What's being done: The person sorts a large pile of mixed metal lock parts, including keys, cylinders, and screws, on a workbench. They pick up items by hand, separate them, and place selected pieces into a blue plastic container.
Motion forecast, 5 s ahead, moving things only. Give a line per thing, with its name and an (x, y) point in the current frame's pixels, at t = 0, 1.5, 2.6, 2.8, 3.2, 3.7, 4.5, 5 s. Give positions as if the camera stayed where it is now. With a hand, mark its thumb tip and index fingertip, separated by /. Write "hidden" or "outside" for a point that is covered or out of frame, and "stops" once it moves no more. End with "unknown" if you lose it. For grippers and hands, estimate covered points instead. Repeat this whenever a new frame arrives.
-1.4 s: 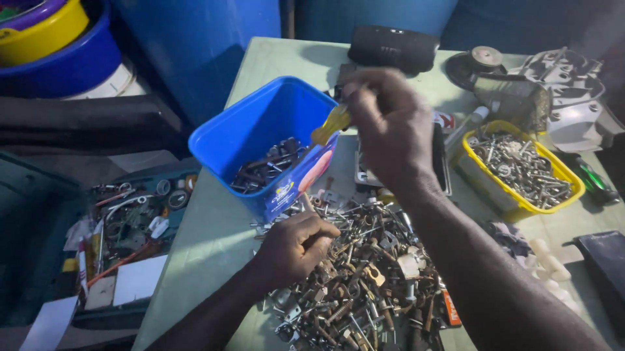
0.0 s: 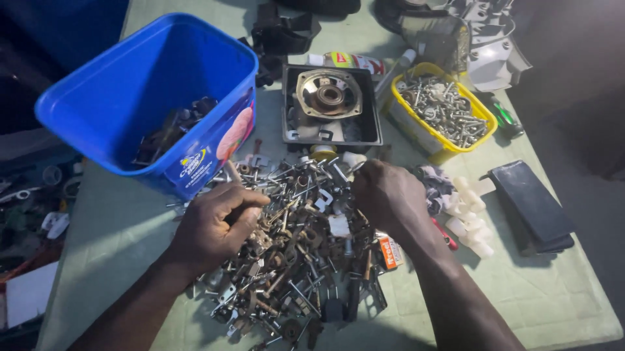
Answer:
round-faced silver lock cylinder: hidden hidden (334, 166) (375, 182) (448, 188) (422, 180) stops
right hand: (356, 181)/(360, 181) (352, 186)/(358, 194) (329, 187)/(334, 182) (364, 203)/(361, 188) (443, 196)/(441, 191) (449, 194)/(440, 181) (350, 185)/(334, 179) (350, 197)/(355, 185)

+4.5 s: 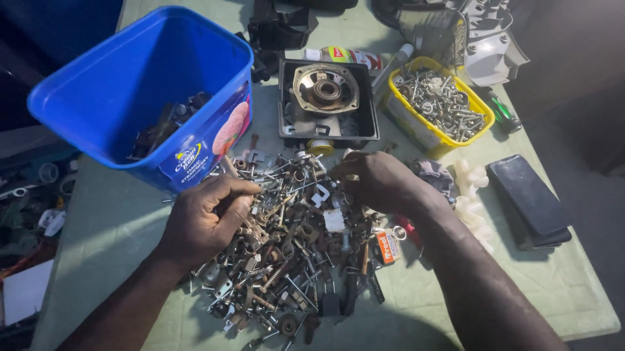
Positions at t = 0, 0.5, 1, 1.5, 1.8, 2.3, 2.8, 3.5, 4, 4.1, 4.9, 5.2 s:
chrome ring-shaped lock housing: hidden (334, 208) (428, 186) hidden hidden hidden hidden hidden hidden hidden hidden hidden
long metal door latch: hidden hidden hidden (206, 232) (206, 232) (211, 222) (352, 164) (373, 181) stops
left hand: (246, 194)/(259, 190) (243, 195)/(257, 190) (233, 192)/(247, 183) (227, 192)/(242, 181) (186, 189)/(203, 177) outside/(4, 120) (54, 138)/(71, 128) (43, 126)/(100, 128) (44, 123)/(99, 121) (47, 121)/(91, 138) (48, 123)/(102, 133) (50, 120)/(104, 133)
right hand: (345, 181)/(330, 174) (346, 193)/(351, 181) (443, 192)/(442, 195) (318, 204)/(324, 196) (242, 242)/(259, 224) (254, 224)/(240, 196) (371, 182)/(372, 167) (237, 250)/(240, 242) (247, 226)/(252, 225) (255, 234)/(241, 231) (235, 280)/(236, 267) (232, 272)/(224, 279)

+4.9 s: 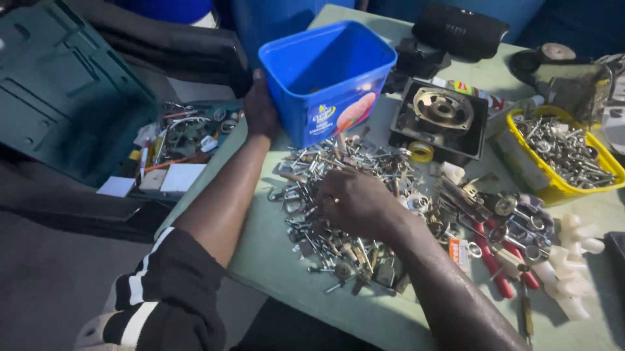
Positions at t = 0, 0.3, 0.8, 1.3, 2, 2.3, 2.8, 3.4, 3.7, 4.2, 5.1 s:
small flat metal plate: hidden hidden hidden (327, 190) (336, 60) hidden hidden hidden hidden hidden hidden
small silver cylindrical fitting: hidden hidden hidden hidden hidden hidden hidden hidden (330, 146) (364, 129) hidden
right hand: (322, 207)/(324, 203) (322, 201)/(312, 208) (331, 213)/(327, 212) (339, 190)/(330, 183) (347, 50)/(351, 37) (364, 64)/(367, 73) (351, 151)/(350, 153) (346, 135)/(347, 147) (333, 145)/(328, 144) (371, 129)/(361, 122) (328, 142)/(325, 145)

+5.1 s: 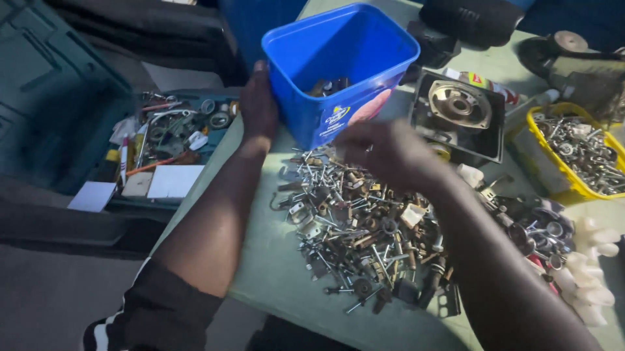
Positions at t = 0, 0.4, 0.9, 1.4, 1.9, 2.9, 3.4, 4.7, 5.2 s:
small dark lock piece: hidden (339, 168) (346, 154) (344, 153) (342, 65) hidden hidden hidden hidden
small rusty metal lock parts: hidden hidden hidden hidden hidden hidden hidden (347, 196) (371, 176)
right hand: (345, 149)/(341, 152) (350, 169)/(334, 155) (359, 155)/(351, 145) (355, 155)/(347, 141) (352, 48)/(365, 24) (328, 86)/(350, 86) (311, 197)/(309, 198) (349, 197)/(345, 192) (375, 164)/(378, 189)

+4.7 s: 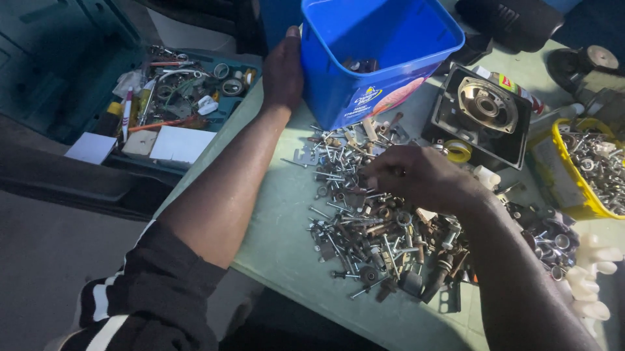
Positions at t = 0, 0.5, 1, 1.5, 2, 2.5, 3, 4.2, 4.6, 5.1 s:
small rusty metal lock parts: (365, 179) (396, 162) (414, 162) (402, 97) (356, 50) hidden hidden hidden hidden hidden
right hand: (370, 180)/(364, 175) (403, 150)/(401, 176) (438, 126)/(390, 149) (422, 111)/(401, 107) (411, 4)/(418, 21) (335, 187)/(328, 193) (338, 188)/(337, 197) (367, 170)/(375, 186) (353, 180)/(360, 191) (362, 158)/(370, 146)

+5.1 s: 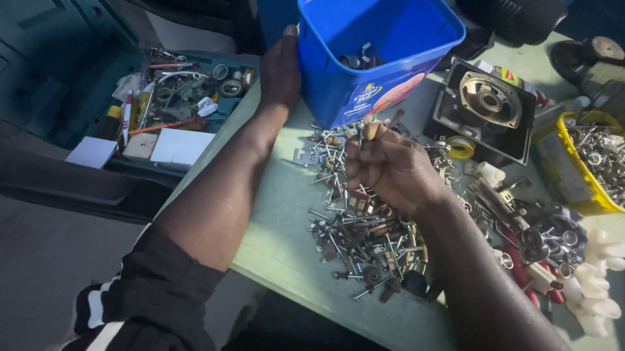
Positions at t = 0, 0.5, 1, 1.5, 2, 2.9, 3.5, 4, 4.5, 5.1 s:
small bunch of screws and metal bits: (369, 132) (361, 157) (358, 155) (356, 152) hidden hidden (357, 175) (343, 188) (337, 193) (333, 198)
left hand: (288, 29)/(299, 63) (286, 29)/(299, 60) (286, 29)/(302, 57) (282, 26)/(300, 60) (282, 26)/(304, 58) (284, 30)/(304, 61) (284, 29)/(300, 62) (284, 31)/(301, 62) (284, 30)/(301, 60) (289, 29)/(305, 44)
right hand: (362, 157)/(370, 145) (337, 159)/(328, 171) (343, 205)/(337, 205) (346, 157)/(351, 168) (325, 179)/(309, 178) (342, 187)/(334, 190) (343, 183)/(347, 193) (342, 195)/(328, 195) (328, 193)/(338, 206) (338, 212)/(335, 205)

